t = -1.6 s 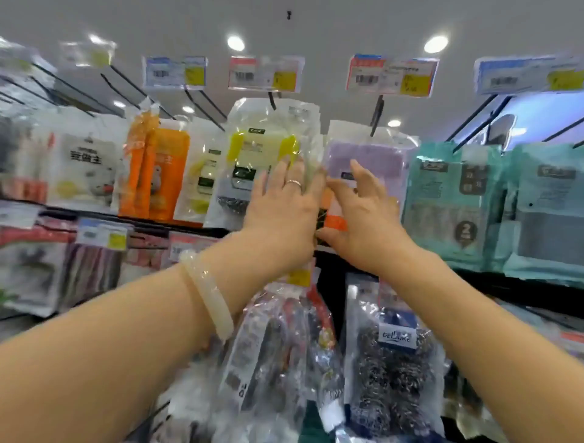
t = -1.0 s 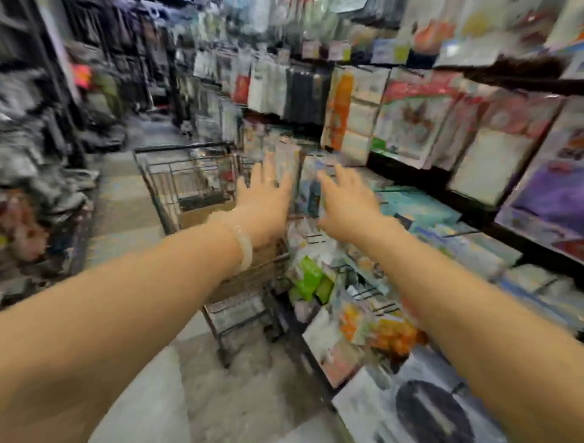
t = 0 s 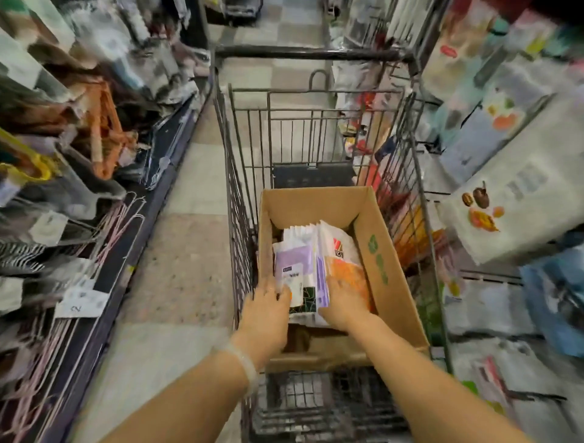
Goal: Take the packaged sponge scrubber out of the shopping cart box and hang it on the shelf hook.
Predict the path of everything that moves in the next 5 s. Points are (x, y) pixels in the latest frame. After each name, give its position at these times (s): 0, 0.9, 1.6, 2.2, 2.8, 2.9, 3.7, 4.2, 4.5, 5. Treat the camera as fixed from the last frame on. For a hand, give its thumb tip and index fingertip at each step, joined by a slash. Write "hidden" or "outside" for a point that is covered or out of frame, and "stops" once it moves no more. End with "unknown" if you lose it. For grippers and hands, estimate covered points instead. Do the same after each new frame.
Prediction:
purple sponge scrubber pack: (297, 279) (322, 249) (490, 390) hidden hidden hidden hidden hidden hidden hidden
left hand: (282, 319)/(287, 277) (318, 262)/(280, 232) (427, 438)/(422, 283) unknown
right hand: (320, 305)/(327, 272) (342, 270)/(350, 236) (535, 432)/outside unknown

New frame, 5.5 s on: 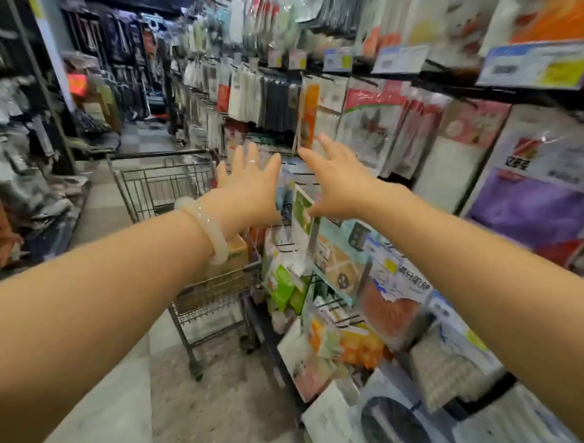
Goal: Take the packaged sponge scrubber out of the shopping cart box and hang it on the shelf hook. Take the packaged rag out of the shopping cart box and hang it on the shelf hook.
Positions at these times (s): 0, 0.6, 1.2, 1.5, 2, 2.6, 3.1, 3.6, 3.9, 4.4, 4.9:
orange dish towel pack: hidden (212, 247) (212, 247) (212, 247) (210, 246) (211, 246) (194, 254) (197, 252) (198, 236) (199, 205) (232, 187)
left hand: (284, 209)/(277, 146) (195, 235)/(176, 207) (194, 238)/(182, 225) (198, 247)/(189, 247) (207, 245)/(190, 254) (206, 248)/(196, 251) (185, 256)/(181, 258) (186, 253)/(179, 254) (188, 235)/(181, 237) (187, 203)/(184, 203) (221, 182)/(223, 175)
right hand: (305, 208)/(300, 144) (227, 233)/(226, 204) (216, 230)/(216, 217) (212, 244)/(214, 233) (208, 260)/(210, 252) (209, 258)/(210, 252) (200, 250)/(214, 251) (202, 248)/(210, 251) (208, 231)/(214, 234) (214, 205)/(213, 201) (243, 184)/(252, 178)

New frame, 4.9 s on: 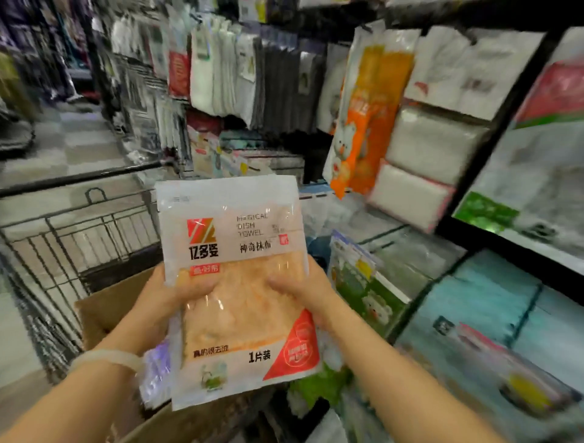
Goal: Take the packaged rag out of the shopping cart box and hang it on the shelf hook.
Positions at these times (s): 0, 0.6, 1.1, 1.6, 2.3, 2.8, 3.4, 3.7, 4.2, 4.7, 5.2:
orange dish towel pack: (239, 288) outside hidden hidden hidden hidden hidden hidden hidden hidden hidden
left hand: (216, 288)/(214, 260) outside unknown
right hand: (264, 280)/(274, 254) outside unknown

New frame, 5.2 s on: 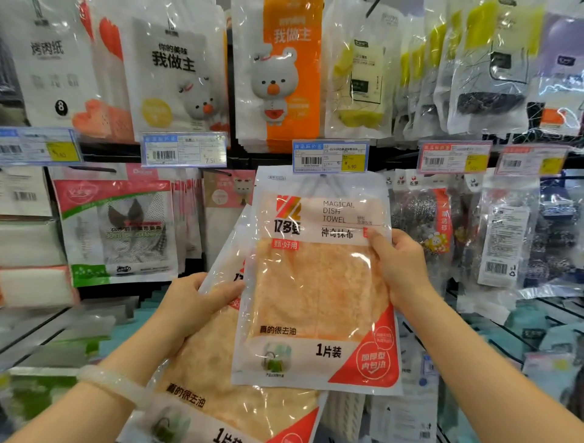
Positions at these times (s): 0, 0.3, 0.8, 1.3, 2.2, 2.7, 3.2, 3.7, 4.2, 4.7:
orange dish towel pack: (319, 279) (317, 266) (318, 252) (303, 225) (303, 225) (303, 225) hidden hidden hidden hidden
orange dish towel pack: (228, 356) (223, 348) (145, 371) (168, 351) (258, 329) (289, 312) (315, 268) (317, 264) (324, 271) (322, 268)
purple dish towel pack: hidden hidden hidden hidden (192, 333) (211, 331) (224, 296) (227, 295) (224, 311) (223, 318)
left hand: (244, 283)/(232, 292) (223, 294)/(213, 303) (152, 309)/(143, 316) (176, 292)/(171, 298) (221, 276)/(216, 289) (231, 278)/(218, 286) (249, 238)/(235, 242) (253, 236)/(237, 239) (245, 249)/(229, 256) (242, 252)/(226, 261)
right hand: (367, 228)/(366, 232) (357, 226)/(366, 227) (279, 225)/(286, 198) (278, 263)/(303, 246) (328, 290)/(330, 282) (343, 257)/(350, 253) (360, 216)/(367, 216) (365, 208)/(367, 211) (363, 201)/(366, 216) (367, 201)/(370, 217)

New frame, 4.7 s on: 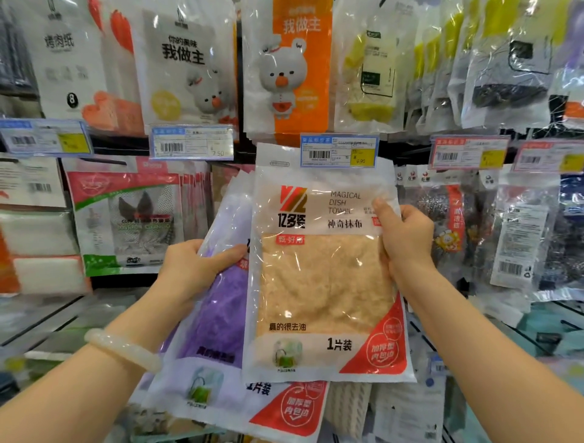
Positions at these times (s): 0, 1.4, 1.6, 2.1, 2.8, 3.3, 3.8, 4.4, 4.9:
orange dish towel pack: (327, 263) (327, 267) (330, 269) (311, 247) (299, 209) (299, 209) (299, 209) hidden hidden
purple dish towel pack: (228, 311) (229, 322) (231, 327) (161, 343) (221, 324) (272, 318) (306, 313) (326, 270) (326, 267)
purple dish towel pack: hidden hidden hidden hidden hidden (184, 321) (201, 319) (224, 279) (224, 282)
left hand: (247, 246)/(232, 254) (236, 263)/(220, 265) (241, 263)/(225, 267) (153, 275)/(141, 281) (195, 269)/(188, 272) (218, 257)/(212, 268) (237, 257)/(224, 271) (257, 218)/(242, 232) (257, 217)/(239, 232)
right hand: (375, 197)/(378, 214) (374, 202)/(384, 209) (373, 206)/(400, 190) (340, 211)/(347, 197) (286, 259)/(297, 273) (327, 260)/(334, 254) (349, 246)/(356, 213) (367, 207)/(380, 172) (359, 205)/(369, 174)

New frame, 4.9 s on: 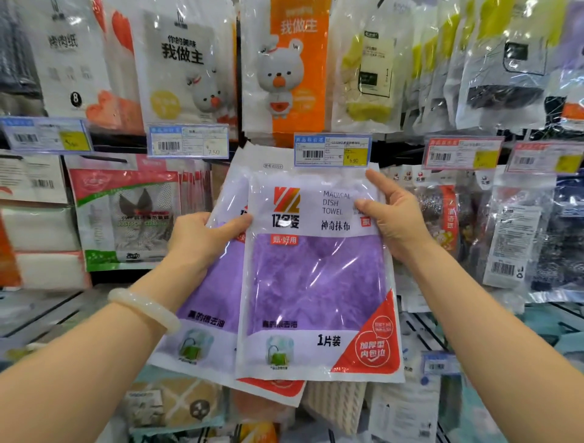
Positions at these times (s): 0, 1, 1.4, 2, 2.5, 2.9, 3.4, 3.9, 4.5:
purple dish towel pack: (319, 265) (325, 270) (321, 259) (328, 259) (325, 263) (305, 241) (314, 232) (312, 207) (312, 207)
purple dish towel pack: (219, 279) (224, 284) (216, 272) (219, 283) (214, 331) (148, 351) (150, 342) (241, 317) (267, 302)
left hand: (252, 215)/(235, 230) (253, 221)/(232, 235) (246, 209)/(232, 217) (251, 212)/(233, 227) (241, 250)/(223, 262) (146, 270)/(128, 284) (133, 269)/(119, 278) (229, 249)/(214, 261) (245, 241)/(234, 258)
right hand: (354, 204)/(364, 174) (349, 209)/(369, 178) (347, 192)/(371, 161) (348, 194)/(368, 164) (352, 204)/(374, 177) (330, 208)/(350, 185) (276, 211)/(280, 231) (302, 267)/(318, 275) (332, 258)/(336, 259)

